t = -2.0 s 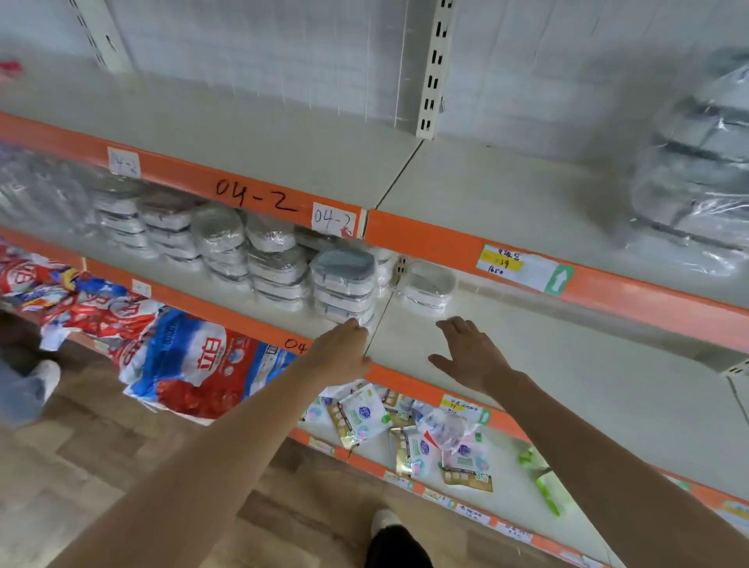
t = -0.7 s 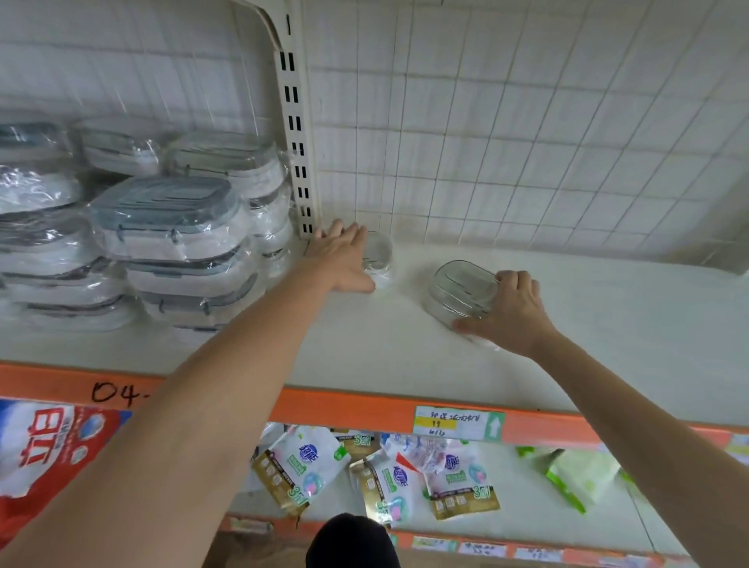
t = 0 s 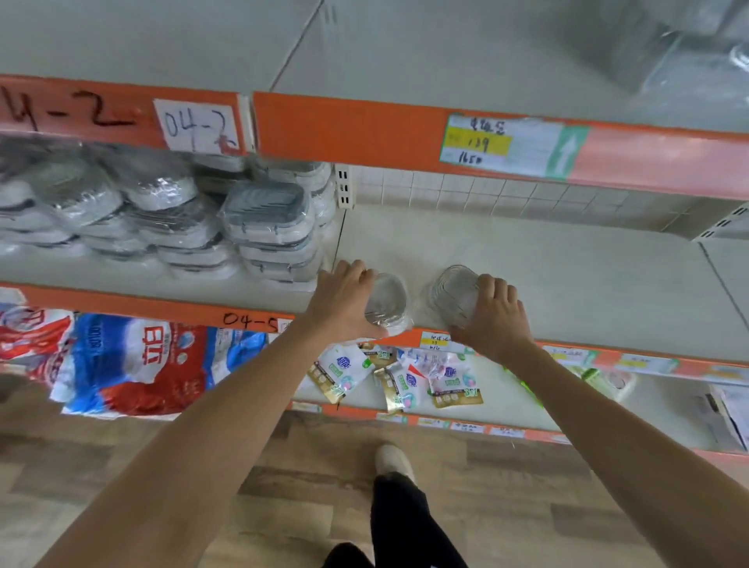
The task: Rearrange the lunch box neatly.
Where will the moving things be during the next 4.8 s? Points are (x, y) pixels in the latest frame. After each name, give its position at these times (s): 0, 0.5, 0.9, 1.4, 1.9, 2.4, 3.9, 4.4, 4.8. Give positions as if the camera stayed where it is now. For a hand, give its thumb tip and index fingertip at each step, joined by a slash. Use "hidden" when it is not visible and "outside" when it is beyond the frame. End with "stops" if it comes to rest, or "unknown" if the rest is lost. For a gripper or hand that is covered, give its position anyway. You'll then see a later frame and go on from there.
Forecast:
wrapped green-lid lunch box: (456, 296) (509, 360) (710, 177) outside outside outside stops
wrapped green-lid lunch box: (382, 302) (391, 343) (561, 131) outside outside outside outside outside outside
left hand: (387, 332)/(373, 272) (390, 402)/(400, 276) (552, 232)/(569, 36) outside outside outside outside outside (289, 107)/(258, 89)
right hand: (446, 329)/(480, 281) (518, 425)/(552, 313) (736, 291)/outside outside outside outside outside outside (451, 48)/outside

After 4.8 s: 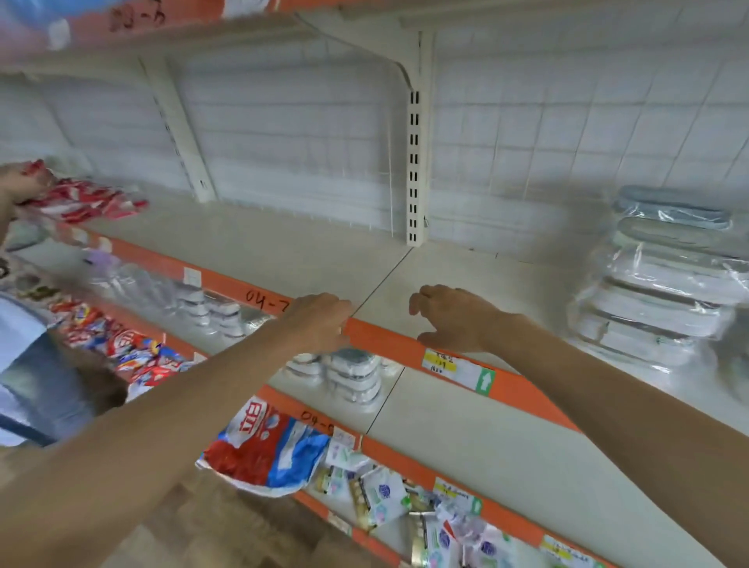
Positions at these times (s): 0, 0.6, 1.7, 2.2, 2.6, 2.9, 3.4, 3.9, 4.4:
wrapped blue-lid lunch box: (352, 362) (352, 362) (355, 356) (402, 407) (367, 436) (310, 448) (354, 349) (433, 308) (471, 271)
wrapped blue-lid lunch box: (353, 381) (353, 381) (353, 381) (356, 370) (323, 402) (273, 397) (289, 300) (350, 285) (405, 269)
left hand: (350, 335)/(342, 324) (249, 388)/(255, 368) (337, 387)/(336, 347) (349, 393)/(364, 344) (307, 428)/(323, 378) (251, 428)/(277, 368) (272, 340)/(290, 268) (349, 303)/(358, 259) (400, 289)/(408, 245)
right hand: (414, 330)/(408, 304) (297, 412)/(308, 381) (347, 375)/(376, 341) (387, 422)/(422, 406) (349, 452)/(390, 435) (297, 475)/(341, 423) (343, 385)/(398, 321) (421, 327)/(469, 285) (470, 297)/(495, 251)

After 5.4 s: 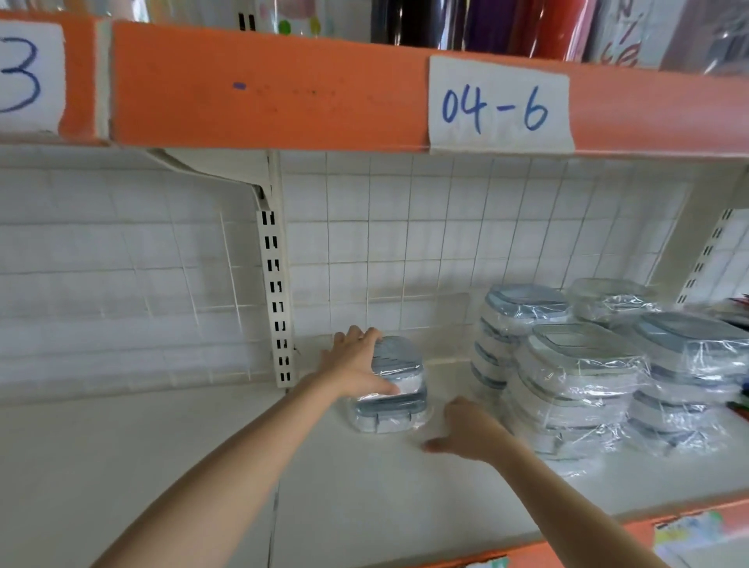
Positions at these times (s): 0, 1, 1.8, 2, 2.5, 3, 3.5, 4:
wrapped blue-lid lunch box: (390, 365) (394, 392) stops
left hand: (398, 389)/(383, 338) (349, 413)/(332, 389) outside outside outside outside outside outside
right hand: (417, 440)/(444, 415) (420, 437)/(443, 404) outside/(338, 548) outside outside outside outside outside

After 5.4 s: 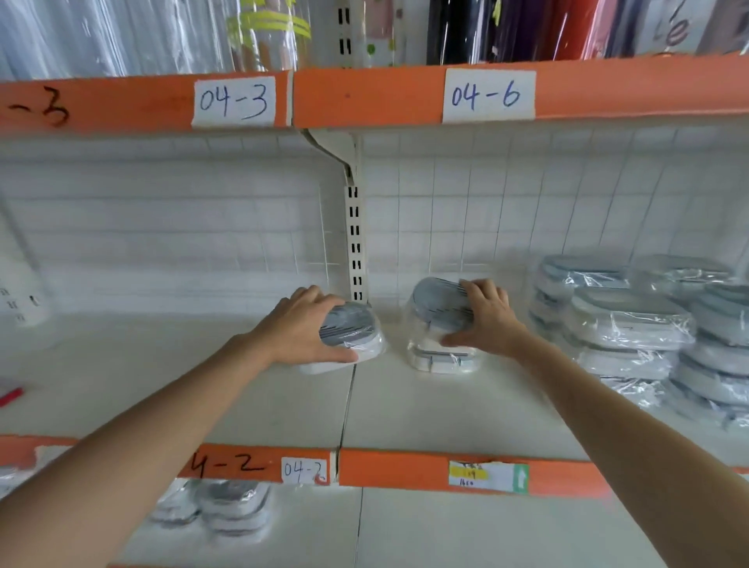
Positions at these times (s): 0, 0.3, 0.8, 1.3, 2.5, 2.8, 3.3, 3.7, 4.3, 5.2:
wrapped blue-lid lunch box: (346, 334) (366, 312) (461, 288) (449, 288) (442, 282) (448, 282) stops
wrapped green-lid lunch box: (313, 462) (313, 462) (313, 462) (313, 462) (313, 462) (313, 462) (313, 462) (313, 462) (313, 462) (321, 428)
left hand: (360, 357)/(349, 300) (376, 328)/(365, 283) (473, 304)/(465, 260) (427, 325)/(420, 260) (386, 332)/(384, 317) (341, 373)/(340, 358) (246, 439)/(236, 440) outside outside (304, 450)/(297, 426)
right hand: (438, 342)/(458, 280) (440, 335)/(446, 281) (502, 307)/(502, 254) (458, 307)/(461, 263) (431, 295)/(430, 258) (379, 355)/(370, 324) (304, 428)/(295, 411) (186, 567)/(180, 540) outside (315, 438)/(332, 405)

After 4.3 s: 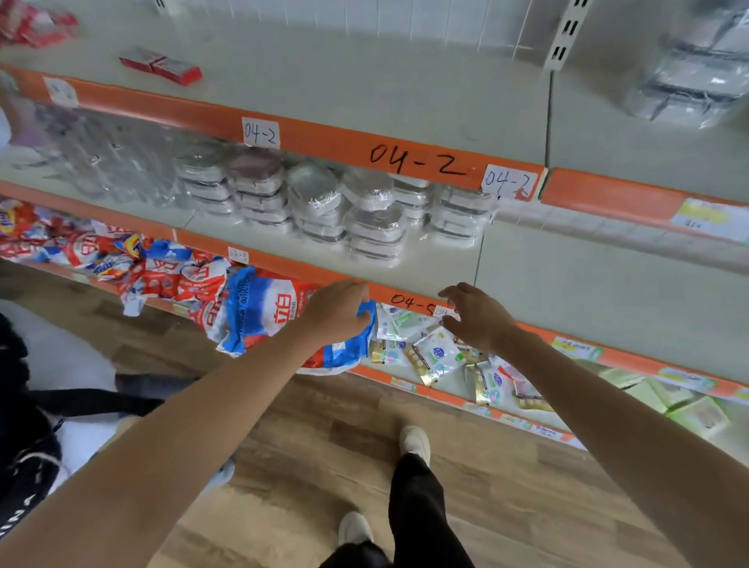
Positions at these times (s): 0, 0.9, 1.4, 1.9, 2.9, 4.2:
wrapped green-lid lunch box: (468, 199) (464, 184) (485, 197) (520, 248) (576, 309) (680, 170)
wrapped green-lid lunch box: (460, 218) (460, 218) (460, 218) (470, 216) (495, 262) (741, 106)
left hand: (366, 307)/(364, 298) (444, 203)/(440, 179) (469, 218)/(463, 172) (470, 240)/(470, 192) (484, 305)/(507, 224) (732, 147)/(734, 72)
right hand: (443, 314)/(438, 288) (457, 193)/(480, 164) (475, 217)/(511, 177) (502, 257)/(540, 244) (550, 343)/(604, 286) (686, 183)/outside

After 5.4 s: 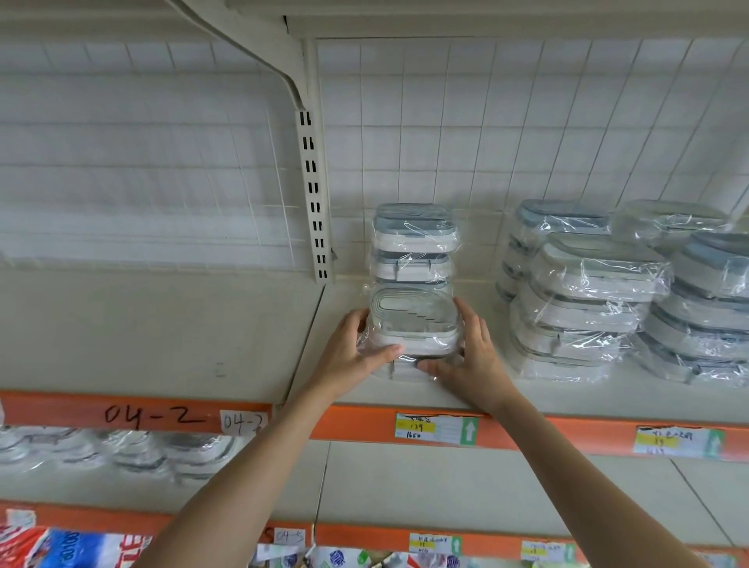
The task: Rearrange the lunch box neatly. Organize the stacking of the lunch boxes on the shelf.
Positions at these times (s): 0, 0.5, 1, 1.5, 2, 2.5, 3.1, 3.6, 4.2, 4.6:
wrapped green-lid lunch box: (412, 362) (407, 361) (421, 346) stops
wrapped green-lid lunch box: (301, 406) (301, 406) (301, 406) (301, 406) (301, 406) (301, 396) (352, 424) (363, 476) (303, 539) (310, 446)
wrapped green-lid lunch box: (297, 427) (297, 427) (297, 427) (297, 427) (297, 427) (297, 427) (304, 416) (295, 473) (150, 566) (128, 482)
left hand: (404, 350)/(381, 315) (396, 353)/(371, 325) (244, 384)/(245, 357) outside/(69, 555) (142, 565)/(146, 527) (264, 455)/(259, 428) (308, 442)/(298, 393) (291, 501)/(283, 446) outside/(150, 500) (121, 550)/(112, 429)
right hand: (415, 365)/(451, 295) (415, 364)/(452, 294) (350, 378)/(345, 335) outside/(216, 541) (247, 560)/(260, 490) (292, 440)/(310, 397) (326, 460)/(359, 425) (331, 506)/(372, 469) outside/(310, 531) (245, 561)/(318, 433)

